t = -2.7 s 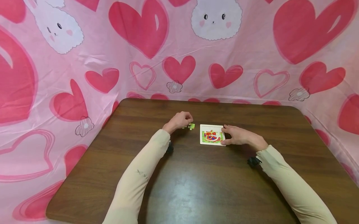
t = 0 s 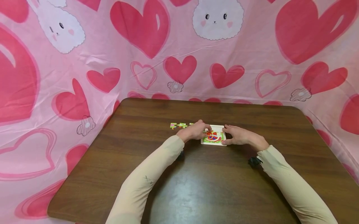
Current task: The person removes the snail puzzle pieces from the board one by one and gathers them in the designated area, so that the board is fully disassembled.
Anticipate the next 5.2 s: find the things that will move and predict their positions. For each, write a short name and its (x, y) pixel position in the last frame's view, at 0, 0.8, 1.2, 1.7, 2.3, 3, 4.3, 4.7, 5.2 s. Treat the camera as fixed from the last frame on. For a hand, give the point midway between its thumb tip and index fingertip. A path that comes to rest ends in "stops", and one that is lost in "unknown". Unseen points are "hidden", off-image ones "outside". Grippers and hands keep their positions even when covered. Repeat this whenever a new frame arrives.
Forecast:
green and red puzzle piece: (208, 134) (208, 133) (207, 133) (201, 128) (190, 130) (174, 132) stops
left hand: (210, 135) (210, 134) (209, 136) (202, 128) (191, 130) (174, 133) (172, 132) (177, 126) (188, 125)

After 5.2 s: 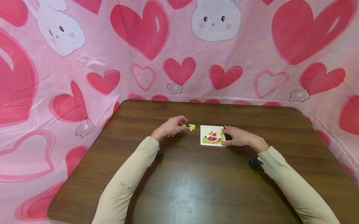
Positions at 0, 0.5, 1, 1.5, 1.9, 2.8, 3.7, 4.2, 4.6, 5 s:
red, purple and white puzzle piece: (213, 135) (213, 135) (213, 135) (213, 135) (214, 135) (214, 134) (211, 134) (203, 132) (196, 132) (186, 134)
left hand: (187, 126) (201, 127) (213, 131) (213, 135) (214, 135) (216, 132) (213, 129) (204, 127) (196, 127) (187, 128)

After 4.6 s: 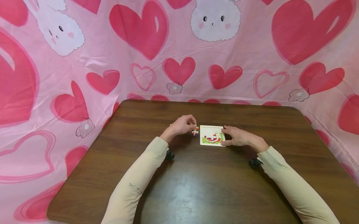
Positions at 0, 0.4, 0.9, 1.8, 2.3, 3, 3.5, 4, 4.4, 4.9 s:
red, purple and white puzzle piece: (195, 132) (186, 134) (182, 134) stops
left hand: (196, 127) (187, 128) (181, 130) (190, 126) (202, 127) (215, 132) (219, 136) (218, 137) (218, 135) (218, 134)

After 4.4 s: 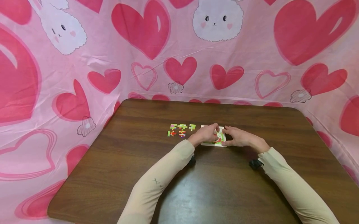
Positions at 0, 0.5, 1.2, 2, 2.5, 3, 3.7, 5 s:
green and white edge puzzle piece: (220, 135) (219, 134) (205, 131) (192, 133) stops
left hand: (219, 135) (219, 134) (203, 128) (190, 131) (190, 130) (197, 130) (207, 135) (208, 140)

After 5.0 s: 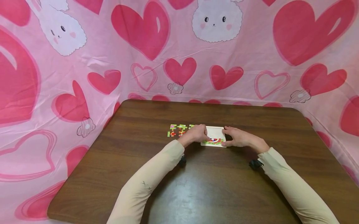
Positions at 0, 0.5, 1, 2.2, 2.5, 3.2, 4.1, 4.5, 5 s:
green corner puzzle piece: (206, 141) (203, 139) (191, 138) (171, 141) stops
left hand: (208, 141) (203, 134) (191, 134) (171, 137) (171, 137) (178, 133) (196, 125) (204, 127) (212, 131)

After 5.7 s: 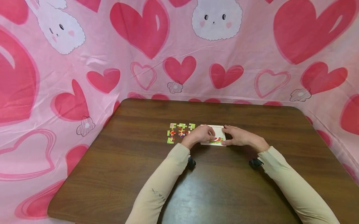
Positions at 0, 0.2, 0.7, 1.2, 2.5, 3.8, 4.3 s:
red-striped green puzzle piece: (213, 141) (213, 141) (214, 140) (214, 140) (214, 141) (203, 137) (191, 138)
left hand: (216, 139) (215, 140) (215, 140) (215, 140) (218, 140) (205, 134) (192, 134)

